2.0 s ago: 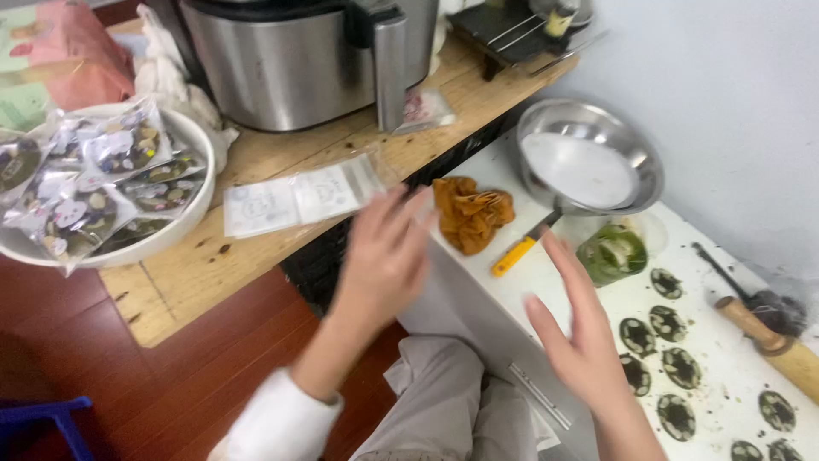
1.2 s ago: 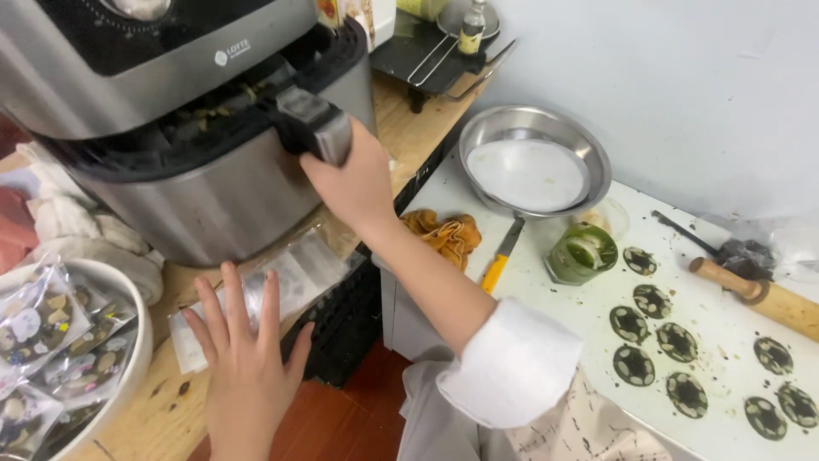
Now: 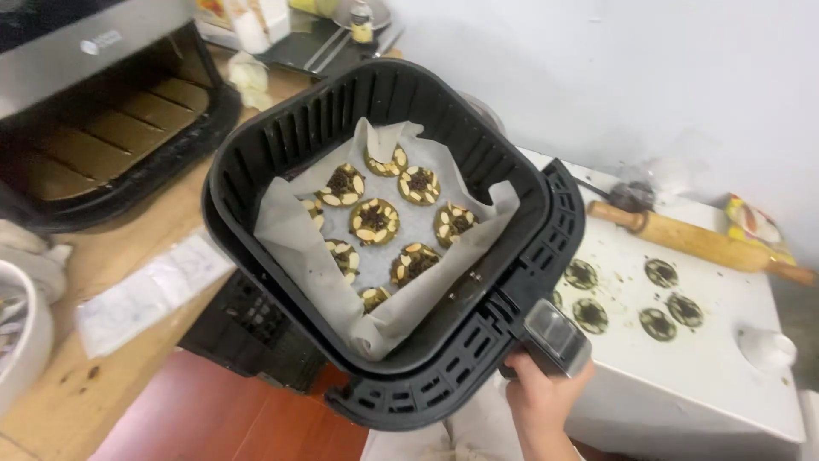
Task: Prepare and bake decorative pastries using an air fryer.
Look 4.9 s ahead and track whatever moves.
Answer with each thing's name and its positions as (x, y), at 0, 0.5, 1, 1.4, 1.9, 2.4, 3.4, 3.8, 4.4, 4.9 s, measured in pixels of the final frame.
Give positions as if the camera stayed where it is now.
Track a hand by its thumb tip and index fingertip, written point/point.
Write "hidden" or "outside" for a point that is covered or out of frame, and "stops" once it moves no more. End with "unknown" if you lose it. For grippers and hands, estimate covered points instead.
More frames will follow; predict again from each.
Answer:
air fryer basket: (384, 237) (385, 255) (338, 222) (260, 165) (224, 126) (154, 109) hidden hidden hidden hidden
small white cup: (767, 350) (767, 350) (767, 350) (767, 350) (767, 350) (767, 350) (767, 350) (767, 350) (726, 307) (759, 336)
right hand: (518, 351)/(527, 331) (506, 372)/(517, 361) (458, 320)/(472, 310) (398, 223)/(403, 207) (392, 188)/(392, 158) (265, 138)/(275, 102) (663, 372)/(660, 354) (748, 375)/(782, 355) (728, 302)/(748, 277) outside/(784, 294)

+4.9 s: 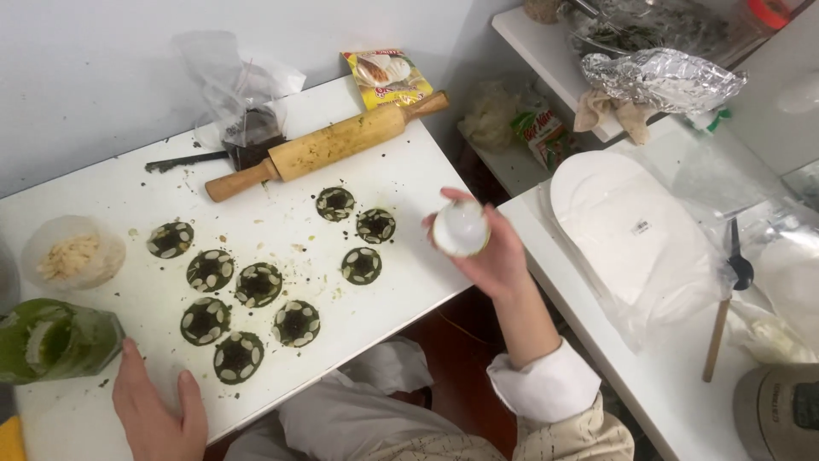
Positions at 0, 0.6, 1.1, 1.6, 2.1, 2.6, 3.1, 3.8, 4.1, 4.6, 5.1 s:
small white cup: (461, 229) (417, 308) (420, 286) (437, 233) (439, 230) stops
left hand: (185, 377)/(128, 346) (406, 314)/(406, 290) (403, 313)/(412, 295) (185, 358)/(182, 347) (167, 362)/(160, 357) (174, 368)/(161, 369) (179, 365)/(169, 359) (169, 366)/(160, 362) (167, 361)/(143, 347) (164, 358)/(140, 343) (158, 361)/(133, 346)
right hand: (491, 203)/(445, 193) (433, 281)/(394, 272) (441, 259)/(406, 255) (440, 228)/(449, 206) (440, 224)/(450, 206) (440, 222)/(449, 205) (436, 220)/(449, 205) (435, 220)/(450, 203) (425, 222)/(446, 200) stops

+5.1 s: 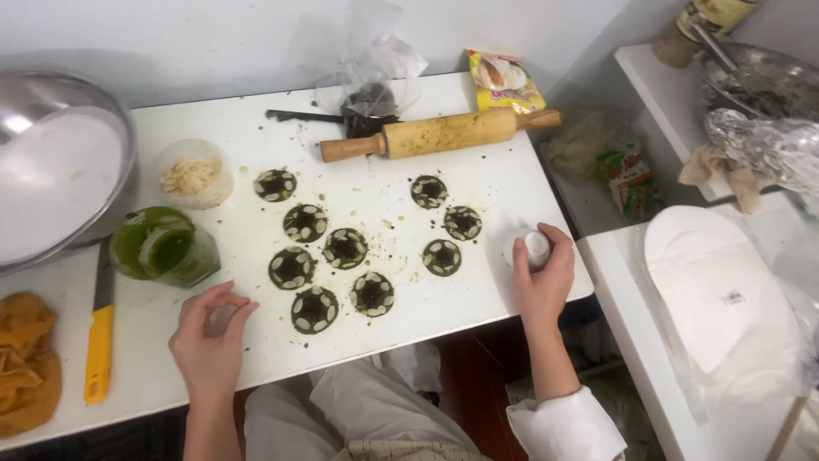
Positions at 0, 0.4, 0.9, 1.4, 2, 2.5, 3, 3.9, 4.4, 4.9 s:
left hand: (249, 307)/(233, 287) (206, 312)/(190, 295) (164, 322)/(139, 304) (89, 311)/(48, 291) (152, 326)/(107, 292) (191, 320)/(146, 288) (193, 318)/(144, 286) unknown
right hand: (518, 242)/(542, 227) (514, 249)/(540, 234) (516, 252)/(541, 239) (518, 254)/(541, 242) (504, 261)/(536, 231) (504, 257)/(549, 222) (514, 251)/(562, 226) (621, 371)/(677, 348) outside/(653, 458) (460, 388)/(458, 371)

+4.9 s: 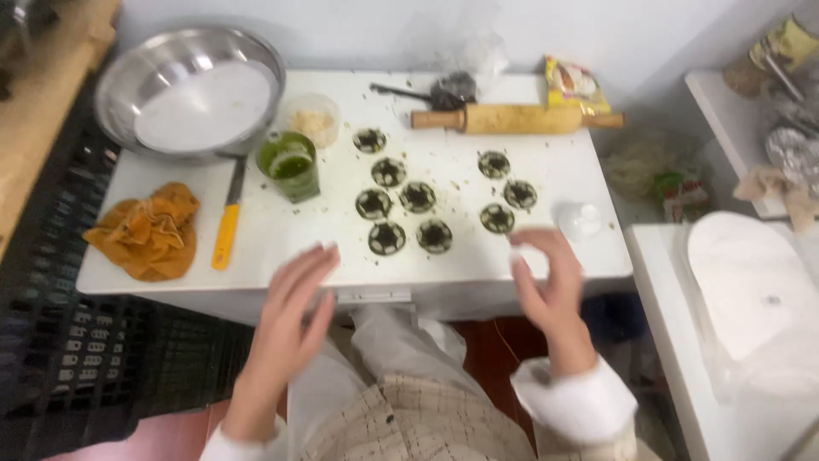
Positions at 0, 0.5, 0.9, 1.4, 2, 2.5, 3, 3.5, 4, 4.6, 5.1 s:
left hand: (328, 296)/(331, 260) (356, 244)/(345, 210) (363, 247)/(351, 213) (363, 250)/(350, 215) (366, 249)/(353, 214) (367, 249)/(356, 215) (367, 246)/(353, 212) (364, 247)/(351, 211) (358, 246)/(355, 213) (352, 243)/(348, 207) (309, 239)/(342, 201)
right hand: (523, 261)/(524, 244) (531, 220)/(529, 214) (509, 230)/(511, 219) (512, 229)/(510, 217) (516, 226)/(516, 210) (516, 225)/(517, 208) (513, 223)/(514, 208) (510, 221)/(517, 206) (510, 225)/(509, 202) (518, 227)/(507, 208) (398, 310)/(393, 280)

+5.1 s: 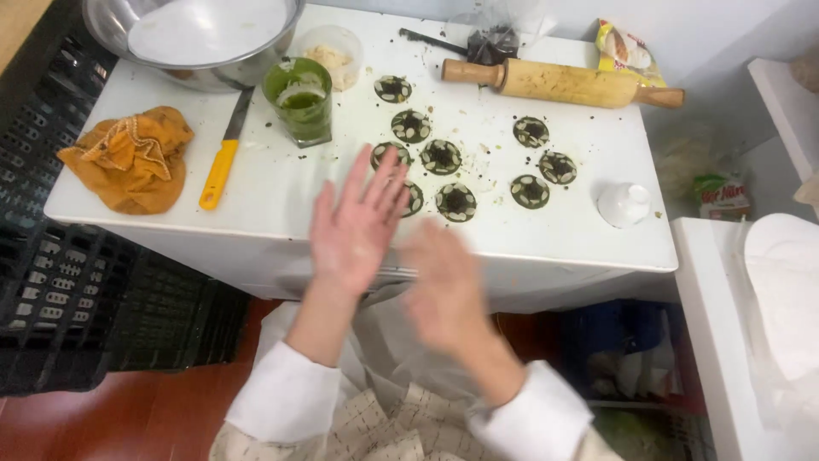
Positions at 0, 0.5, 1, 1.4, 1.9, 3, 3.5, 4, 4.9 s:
yellow-handled knife: (227, 149) (227, 149) (227, 149) (227, 149) (227, 149) (227, 149) (227, 149) (227, 149) (241, 190)
left hand: (323, 179)/(366, 144) (377, 225)/(432, 195) (417, 330)/(457, 291) (389, 309)/(444, 268) (463, 423)/(484, 369) (362, 169)/(347, 188) (362, 167)/(349, 186) (348, 167)/(336, 187) (249, 242)/(222, 211)
right hand: (415, 279)/(414, 244) (406, 278)/(420, 216) (446, 298)/(434, 224) (361, 424)/(355, 350) (526, 301)/(499, 289) (571, 180)/(589, 159) (570, 184)/(585, 164) (568, 182)/(580, 163) (568, 188)/(577, 167)

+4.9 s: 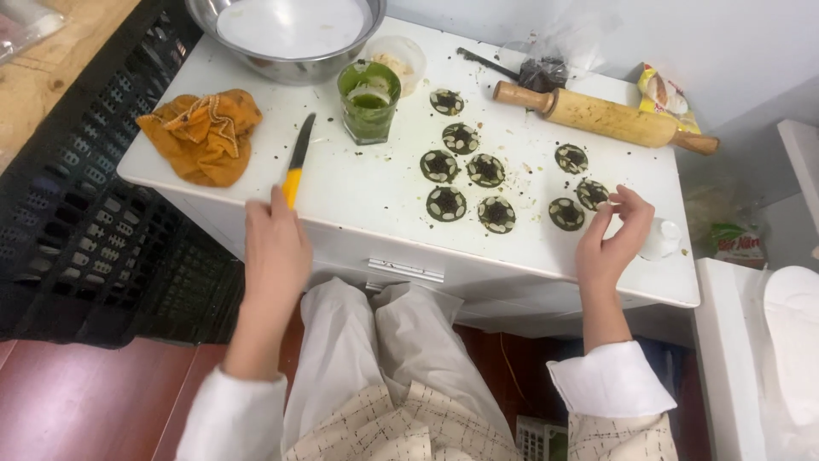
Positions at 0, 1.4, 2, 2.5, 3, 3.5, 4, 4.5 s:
yellow-handled knife: (296, 168) (299, 115) stops
pair of black chopsticks: (490, 65) (490, 65) (490, 65) (460, 67) outside outside (546, 12) outside
left hand: (297, 218)/(276, 186) (239, 97)/(214, 63) (231, 203)/(223, 164) (209, 242)/(210, 210) (91, 102)/(94, 76) outside outside outside
right hand: (606, 209)/(618, 190) (610, 192)/(619, 173) (490, 120)/(483, 97) (480, 84)/(479, 65) outside outside (529, 3)/(525, 23) outside

